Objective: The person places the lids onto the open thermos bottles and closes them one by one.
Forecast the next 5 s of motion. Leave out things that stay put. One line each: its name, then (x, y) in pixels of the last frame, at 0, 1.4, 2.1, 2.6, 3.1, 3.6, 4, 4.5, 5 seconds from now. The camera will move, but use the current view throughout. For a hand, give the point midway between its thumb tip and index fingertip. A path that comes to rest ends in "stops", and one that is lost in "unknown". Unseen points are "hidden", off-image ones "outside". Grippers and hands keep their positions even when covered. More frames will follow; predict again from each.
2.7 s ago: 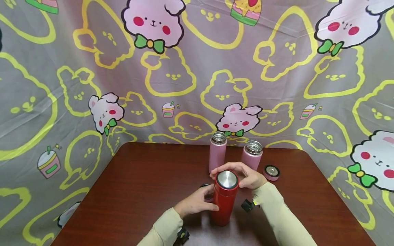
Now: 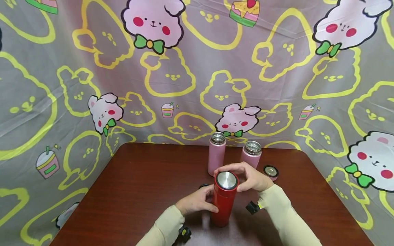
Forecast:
red thermos bottle: (223, 205) (223, 205) (223, 205) (223, 205) (223, 206) (221, 205) (201, 178) (170, 157) (166, 155)
red lid with steel top: (226, 182) (226, 182) (226, 182) (226, 182) (226, 184) (225, 180) (201, 149) (166, 131) (161, 134)
left hand: (224, 200) (223, 201) (223, 202) (223, 203) (224, 203) (223, 197) (203, 172) (171, 153) (166, 152)
right hand: (226, 179) (226, 179) (227, 179) (226, 180) (227, 180) (229, 173) (229, 184) (236, 192) (239, 194)

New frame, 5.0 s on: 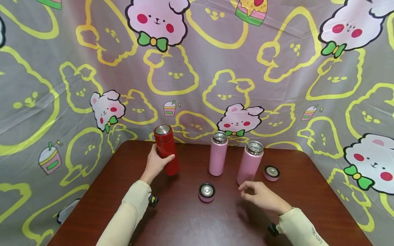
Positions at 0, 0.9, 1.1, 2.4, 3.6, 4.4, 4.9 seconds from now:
pink thermos bottle: (250, 163) (250, 163) (250, 163) (250, 163) (251, 165) (244, 174) (235, 181)
pink lid with steel top: (207, 192) (207, 192) (207, 192) (207, 192) (211, 192) (210, 179) (206, 173)
left hand: (167, 150) (166, 152) (166, 152) (185, 177) (209, 196) (208, 181) (204, 172)
right hand: (240, 194) (242, 195) (242, 195) (257, 163) (248, 164) (239, 173) (229, 180)

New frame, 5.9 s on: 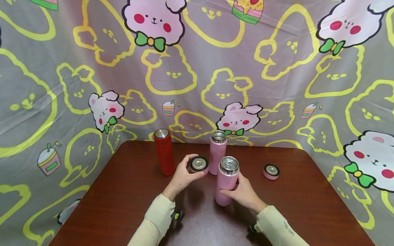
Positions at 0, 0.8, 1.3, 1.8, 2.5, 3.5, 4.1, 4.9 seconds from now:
pink lid with steel top: (198, 165) (198, 162) (204, 159) (214, 158) (224, 160) (230, 160) stops
left hand: (201, 164) (201, 161) (207, 157) (218, 157) (225, 159) (233, 161) stops

